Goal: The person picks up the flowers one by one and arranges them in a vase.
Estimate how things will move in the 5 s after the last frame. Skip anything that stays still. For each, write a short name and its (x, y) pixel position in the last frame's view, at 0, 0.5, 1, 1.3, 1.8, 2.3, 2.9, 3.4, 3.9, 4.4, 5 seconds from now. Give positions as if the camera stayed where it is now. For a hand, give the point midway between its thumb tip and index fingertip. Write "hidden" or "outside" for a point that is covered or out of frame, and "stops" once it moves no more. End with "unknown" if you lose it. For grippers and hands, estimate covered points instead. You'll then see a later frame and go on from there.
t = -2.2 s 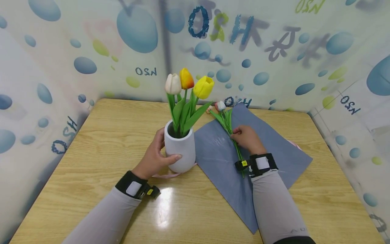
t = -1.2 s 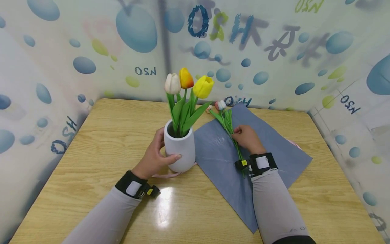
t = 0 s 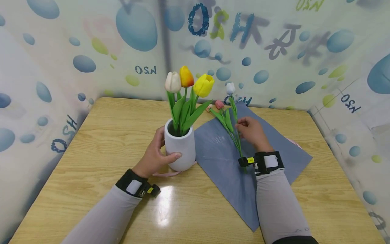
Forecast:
blue and white tulip: (235, 118) (240, 111) (247, 108) (249, 107) (251, 107) (253, 106) (257, 104) (259, 100) (256, 98) (251, 96) (242, 91)
right hand: (233, 124) (235, 116) (243, 112) (244, 111) (246, 110) (248, 108) (253, 104) (254, 101) (247, 100) (243, 98) (225, 101)

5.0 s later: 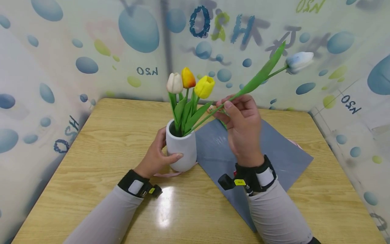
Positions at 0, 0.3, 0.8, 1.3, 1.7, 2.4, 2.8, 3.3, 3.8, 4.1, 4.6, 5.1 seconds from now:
blue and white tulip: (243, 92) (236, 92) (234, 91) (213, 99) (199, 104) (190, 112) (176, 120) stops
right hand: (226, 102) (220, 103) (215, 103) (196, 114) (188, 120) (184, 126) (182, 124) (189, 125) (213, 113) (225, 107) (236, 105) (234, 116)

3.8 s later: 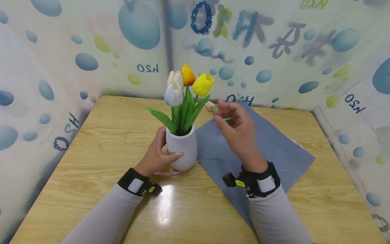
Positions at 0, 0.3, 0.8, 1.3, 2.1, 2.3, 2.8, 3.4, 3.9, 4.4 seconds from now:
right hand: (214, 112) (227, 106) (237, 104) (236, 115) (233, 131) (232, 133) (232, 136) (232, 135) (233, 134) (235, 129)

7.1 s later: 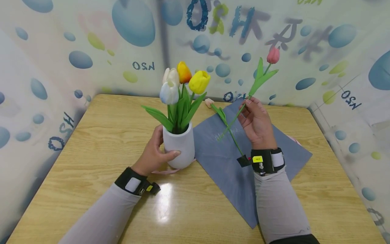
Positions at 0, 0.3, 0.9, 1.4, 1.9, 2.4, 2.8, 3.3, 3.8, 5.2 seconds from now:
pink tulip: (250, 95) (252, 95) (252, 93) (251, 92) (242, 85) (214, 88) (197, 94) (187, 102) (177, 116) (178, 117)
right hand: (245, 100) (246, 98) (244, 98) (239, 99) (223, 98) (196, 111) (185, 116) (182, 119) (181, 123) (229, 103)

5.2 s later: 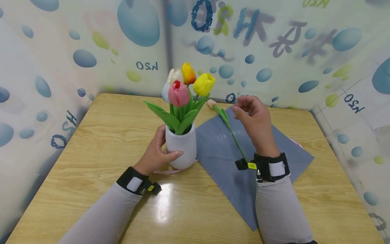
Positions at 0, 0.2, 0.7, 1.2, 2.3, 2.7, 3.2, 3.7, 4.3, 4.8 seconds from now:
pale peach tulip: (229, 126) (229, 126) (229, 126) (229, 126) (228, 126) (227, 125) (226, 119) (228, 109) (237, 100) (245, 97)
right hand: (232, 104) (232, 107) (230, 116) (228, 126) (227, 132) (226, 131) (225, 125) (226, 117) (231, 110) (237, 106)

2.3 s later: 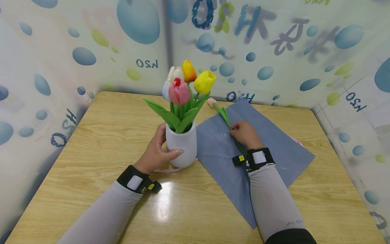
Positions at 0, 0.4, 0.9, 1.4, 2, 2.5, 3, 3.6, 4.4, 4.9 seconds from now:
pale peach tulip: (229, 125) (228, 124) (227, 117) (229, 108) (238, 99) (246, 95) (248, 93) (252, 90) (253, 89) (252, 85)
right hand: (228, 130) (227, 130) (226, 124) (227, 116) (231, 108) (238, 104) (239, 101) (242, 97) (239, 94) (236, 93)

